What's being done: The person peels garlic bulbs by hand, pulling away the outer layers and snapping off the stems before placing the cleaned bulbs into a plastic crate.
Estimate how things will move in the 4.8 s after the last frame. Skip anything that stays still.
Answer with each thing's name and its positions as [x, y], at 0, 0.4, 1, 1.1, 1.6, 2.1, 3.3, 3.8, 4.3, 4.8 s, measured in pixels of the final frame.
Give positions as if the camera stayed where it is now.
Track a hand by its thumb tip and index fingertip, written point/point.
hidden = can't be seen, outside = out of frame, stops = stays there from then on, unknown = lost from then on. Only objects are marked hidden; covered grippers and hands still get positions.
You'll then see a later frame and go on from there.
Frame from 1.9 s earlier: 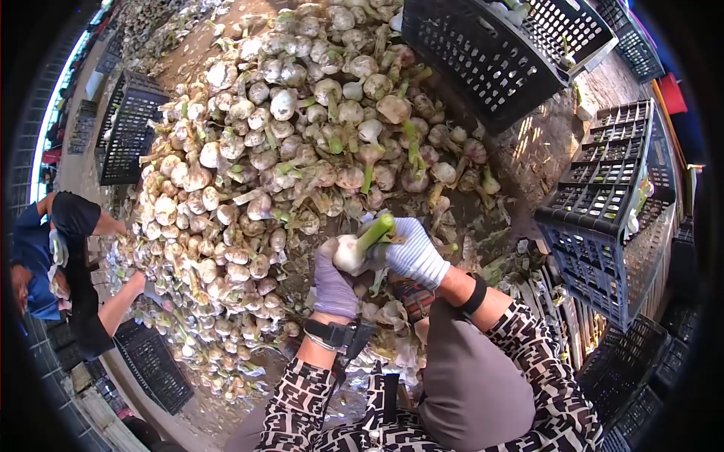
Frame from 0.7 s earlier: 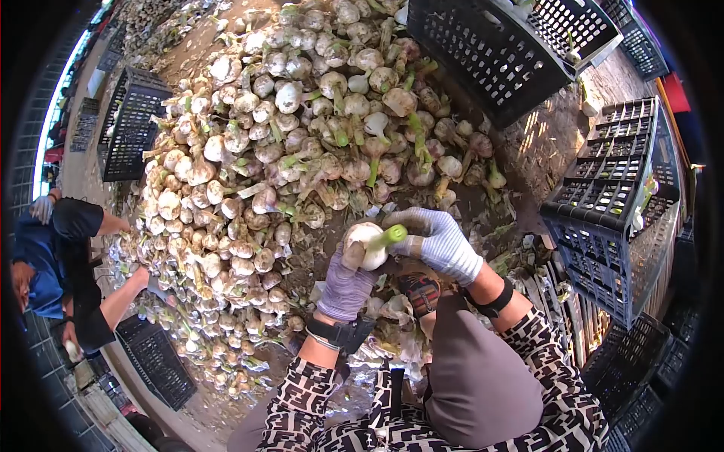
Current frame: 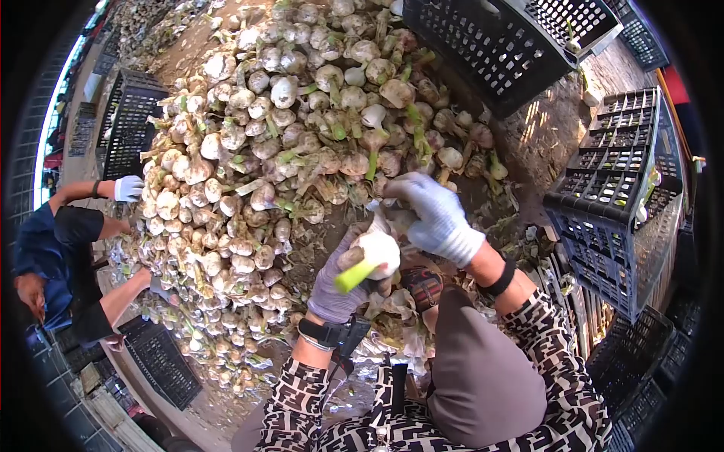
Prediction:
garlic bulb with green stem: [376, 253] [391, 239] [391, 224] [388, 227] [385, 227] [429, 193] hidden hidden hidden hidden
garlic bulb with yellow-green stem: hidden hidden hidden hidden hidden [438, 235] [384, 232] [372, 239] stops
left hand: [354, 247]/[374, 227] [353, 230]/[342, 210] [364, 236]/[378, 244] [369, 227]/[381, 242] [366, 229]/[379, 242] [371, 275]/[380, 276] [400, 248]/[382, 209] [354, 236]/[368, 217] [352, 232]/[373, 231] [330, 224]/[382, 231]
right hand: [400, 217]/[390, 197] [411, 213]/[393, 211] [417, 205]/[412, 203] [413, 210]/[409, 211] [413, 206]/[406, 206] [469, 172]/[446, 166] [395, 207]/[393, 207] [394, 228]/[385, 208] [393, 239]/[382, 228] [407, 234]/[396, 208]

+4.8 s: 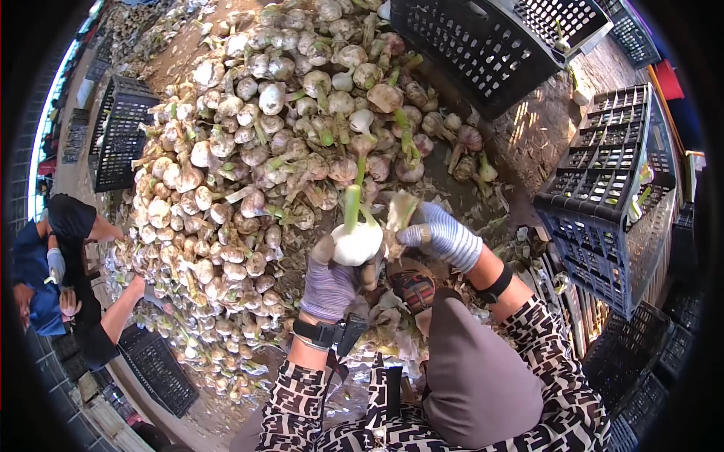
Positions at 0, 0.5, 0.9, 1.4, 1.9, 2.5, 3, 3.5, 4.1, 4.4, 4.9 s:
garlic bulb with yellow-green stem: [356, 242] [351, 262] [357, 240] [366, 234] [372, 232] [375, 233] [390, 245] [662, 196] hidden hidden hidden
garlic bulb with green stem: hidden hidden hidden hidden hidden hidden hidden hidden [418, 215] [417, 220] [375, 242]
left hand: [318, 232]/[371, 236] [324, 260]/[366, 243] [372, 246]/[348, 212] [353, 239]/[340, 206] [355, 242]/[357, 245] [360, 242]/[363, 249] [359, 252]/[351, 211] [361, 338]/[362, 328] [373, 263]/[375, 247] [373, 269]/[369, 249] [390, 258]/[371, 226]
right hand: [396, 239]/[384, 213] [390, 240]/[374, 213] [380, 253]/[372, 221] [389, 257]/[376, 239] [398, 236]/[387, 219] [392, 247]/[387, 226] [407, 223]/[398, 222] [501, 191]/[485, 164] [427, 234]/[420, 208] [417, 229]/[416, 219] [395, 226]/[384, 212]

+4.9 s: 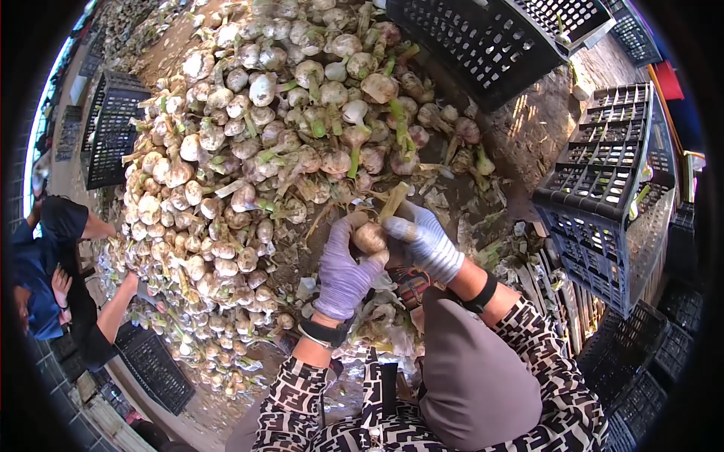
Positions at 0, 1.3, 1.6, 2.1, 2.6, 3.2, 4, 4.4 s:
garlic bulb with green stem: [369, 237] [354, 254] [355, 240] [387, 223] [385, 219] [646, 196] hidden hidden
pinkish garlic bulb with green stem: [404, 162] [404, 162] [404, 162] [404, 162] [404, 162] [404, 162] [368, 236] [363, 237]
left hand: [385, 254]/[365, 221] [319, 226]/[363, 244] [337, 230]/[362, 226] [331, 250]/[325, 227] [355, 256]/[355, 248] [334, 319]/[334, 313] [384, 249]/[364, 209] [379, 249]/[361, 218]
right hand: [390, 221]/[378, 207] [386, 244]/[371, 233] [397, 237]/[389, 208] [413, 196]/[410, 202] [418, 189]/[408, 201] [435, 158]/[427, 135] [379, 206]/[371, 198] [382, 222]/[377, 215]

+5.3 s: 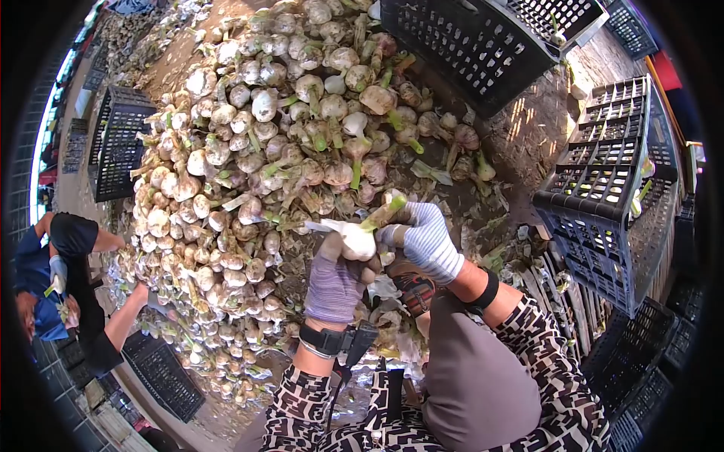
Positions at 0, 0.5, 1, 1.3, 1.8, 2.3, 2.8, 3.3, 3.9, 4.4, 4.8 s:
pinkish garlic bulb with green stem: [356, 242] [346, 243] [337, 264] [356, 243] [385, 226] [365, 234] [376, 225] [378, 220] [380, 225] [389, 227] [419, 227]
left hand: [331, 236]/[358, 235] [368, 254]/[344, 221] [292, 261]/[354, 254] [358, 251]/[356, 228] [367, 269]/[363, 245] [379, 257]/[358, 215] [352, 242]/[353, 236] [363, 240]/[364, 224] [363, 236]/[369, 239] [342, 248]/[344, 253] [332, 269]/[328, 254]
right hand: [383, 234]/[372, 228] [377, 240]/[366, 226] [380, 241]/[370, 214] [389, 235]/[381, 210] [406, 213]/[399, 203] [407, 223]/[384, 216] [390, 228]/[390, 219] [395, 215]/[394, 208] [396, 219]/[397, 216] [417, 197]/[398, 211] [440, 192]/[420, 202]

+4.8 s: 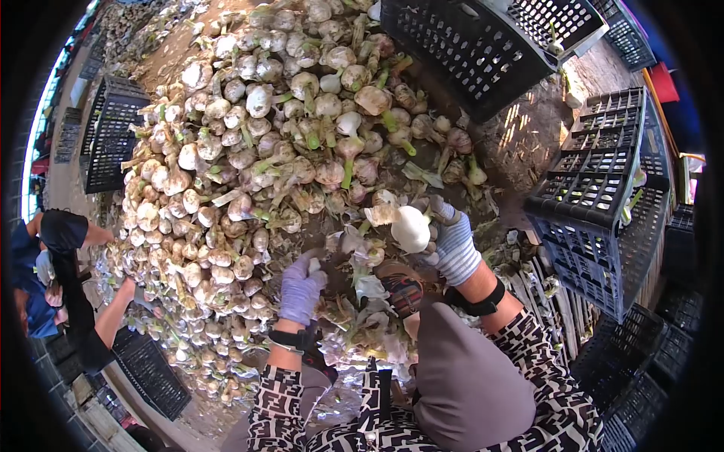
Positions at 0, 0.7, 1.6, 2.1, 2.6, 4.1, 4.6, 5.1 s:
pinkish garlic bulb with green stem: [409, 228] [659, 240] hidden hidden hidden hidden hidden hidden
small garlic bulb with thin stem: [372, 255] [372, 255] [360, 250] [349, 256] [351, 256] [343, 252] [367, 249] [392, 217]
left hand: [321, 269]/[317, 253] [330, 311]/[337, 299] [341, 275]/[332, 249] [368, 265]/[346, 242] [365, 263]/[346, 241] [316, 231]/[346, 246] [343, 243]/[335, 225] [351, 279]/[354, 263]
right hand: [432, 194]/[411, 204] [423, 231]/[410, 218] [371, 247]/[362, 240] [359, 236]/[357, 219] [376, 245]/[363, 224] [377, 258]/[367, 255] [379, 244]/[374, 238] [407, 206]/[399, 203]

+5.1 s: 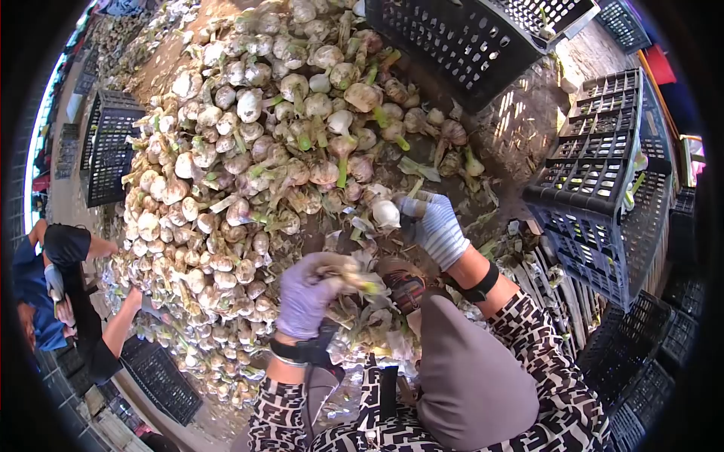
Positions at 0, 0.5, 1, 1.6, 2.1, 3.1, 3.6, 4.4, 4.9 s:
large garlic bulb with thick green stem: [377, 194] [377, 194] [377, 194] [372, 197] [348, 231] [340, 239] [337, 242] [374, 255] [393, 212]
left hand: [346, 278]/[349, 261] [340, 245]/[346, 253] [347, 249]/[348, 251] [373, 325]/[383, 312] [365, 247]/[336, 208] [352, 259]/[335, 223] [332, 245]/[333, 224] [334, 237]/[326, 214] [296, 327]/[294, 320]
right hand: [401, 201]/[394, 199] [399, 205]/[392, 207] [401, 204]/[389, 208] [391, 210]/[367, 188] [374, 240]/[362, 229] [369, 227]/[363, 218] [370, 247]/[361, 241] [393, 218]/[378, 216] [411, 189]/[401, 193]

